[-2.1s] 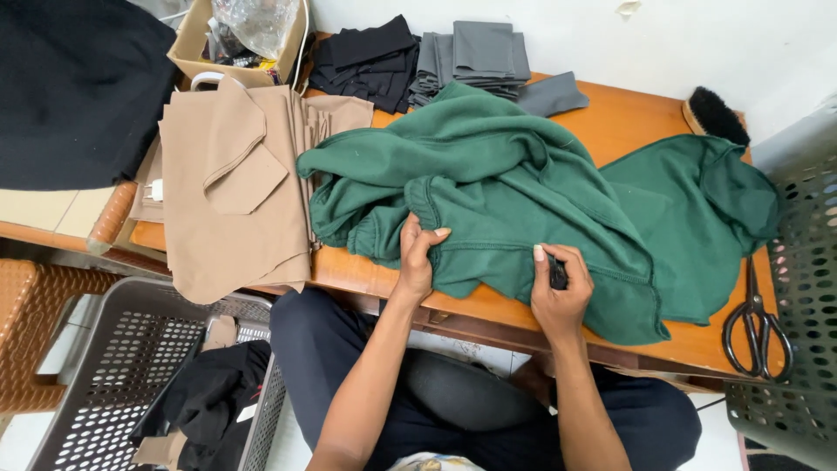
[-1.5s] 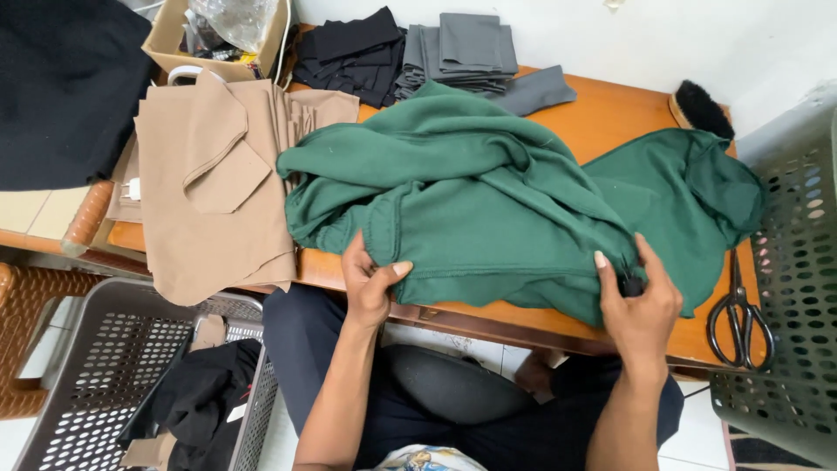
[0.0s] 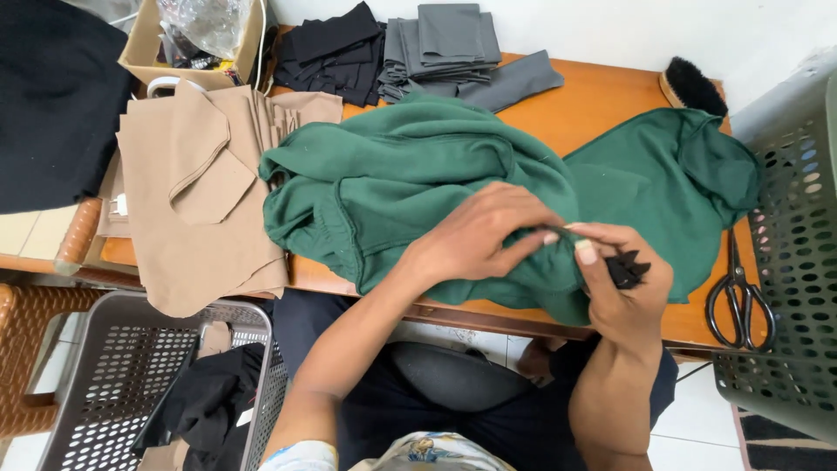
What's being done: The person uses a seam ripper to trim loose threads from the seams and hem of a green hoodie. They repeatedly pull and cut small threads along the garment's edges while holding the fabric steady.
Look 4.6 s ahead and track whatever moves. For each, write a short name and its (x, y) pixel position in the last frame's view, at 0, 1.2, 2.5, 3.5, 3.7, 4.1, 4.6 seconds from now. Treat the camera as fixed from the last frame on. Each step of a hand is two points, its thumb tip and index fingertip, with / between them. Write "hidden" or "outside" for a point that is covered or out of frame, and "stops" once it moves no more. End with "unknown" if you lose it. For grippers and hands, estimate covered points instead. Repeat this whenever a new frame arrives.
green hoodie: (490, 183) (489, 200) (486, 200) (493, 201) (494, 201) (504, 200) (504, 205)
black thread snips: (625, 270) (603, 285) (637, 271) (683, 268) (677, 269) (599, 290) (629, 253)
left hand: (549, 237)/(563, 230) (448, 200)/(463, 186) (428, 191)/(445, 177) (500, 223)/(476, 246) (500, 223)/(479, 248) (520, 222)/(501, 240) (514, 243)/(517, 236)
right hand: (583, 239)/(579, 227) (556, 268)/(567, 262) (590, 247)/(599, 253) (637, 241)/(640, 254) (635, 230)/(637, 244) (549, 265)/(554, 224) (573, 227)/(573, 232)

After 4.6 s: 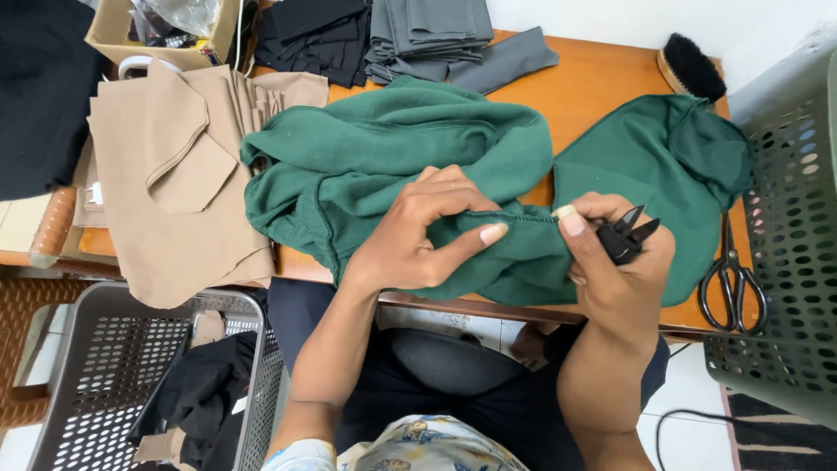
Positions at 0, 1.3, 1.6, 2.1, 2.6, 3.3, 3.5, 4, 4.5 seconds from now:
black thread snips: (623, 239) (565, 266) (565, 263) (561, 264) (561, 263) (563, 269) (555, 281) (544, 279) (542, 276)
left hand: (503, 231)/(506, 224) (509, 219)/(509, 226) (508, 220)/(508, 228) (505, 218)/(506, 224) (503, 218)/(507, 225) (496, 218)/(496, 235) (496, 220)/(496, 237) (499, 222)/(502, 239) (499, 225)/(502, 243)
right hand: (565, 213)/(564, 218) (551, 234)/(565, 223) (554, 231)/(564, 220) (547, 232)/(561, 220) (551, 233)/(567, 222) (550, 242)/(559, 234) (533, 263)/(546, 242) (533, 251)/(531, 234) (530, 244)/(528, 231)

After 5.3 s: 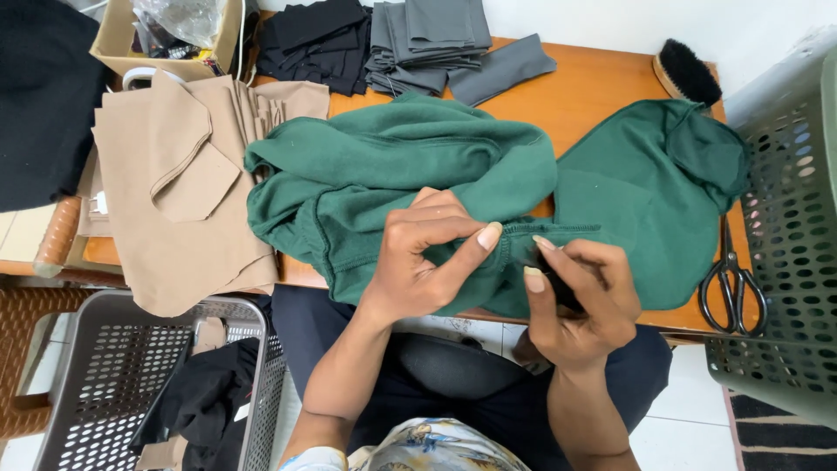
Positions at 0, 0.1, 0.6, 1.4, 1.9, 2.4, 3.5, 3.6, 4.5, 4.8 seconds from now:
black thread snips: (557, 283) (546, 285) (540, 283) (564, 286) (569, 277) (581, 269) (569, 284) (568, 285) (560, 285) (549, 284)
left hand: (494, 231)/(496, 249) (495, 231)/(499, 248) (495, 234)/(498, 254) (491, 233)/(494, 254) (488, 244)/(493, 259) (519, 258)/(520, 223) (512, 262)/(514, 254) (512, 264)/(514, 255) (507, 259)/(513, 248) (509, 258)/(515, 247)
right hand: (533, 259)/(541, 244) (526, 260)/(531, 242) (528, 250)/(529, 236) (532, 295)/(548, 242) (534, 238)/(540, 244) (549, 228)/(555, 240) (551, 269)/(553, 243) (552, 268)/(551, 245) (541, 268)/(550, 253) (530, 266)/(533, 251)

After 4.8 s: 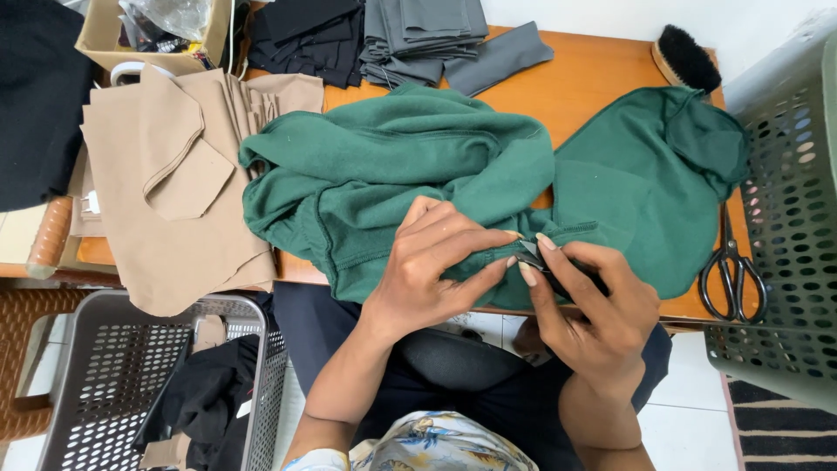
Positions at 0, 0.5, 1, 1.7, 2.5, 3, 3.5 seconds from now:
black thread snips: (552, 276) (550, 275) (557, 276) (557, 276) (546, 298) stops
left hand: (511, 251)/(517, 240) (511, 250)/(516, 239) (513, 270)/(509, 238) (495, 258)/(495, 246) (504, 252)/(504, 248) (504, 254)/(507, 251) (503, 256)/(509, 255)
right hand: (532, 258)/(535, 244) (533, 255)/(540, 243) (537, 253)/(546, 237) (538, 251)/(549, 235) (530, 290)/(546, 274) (528, 265)/(532, 254) (523, 283)/(537, 264)

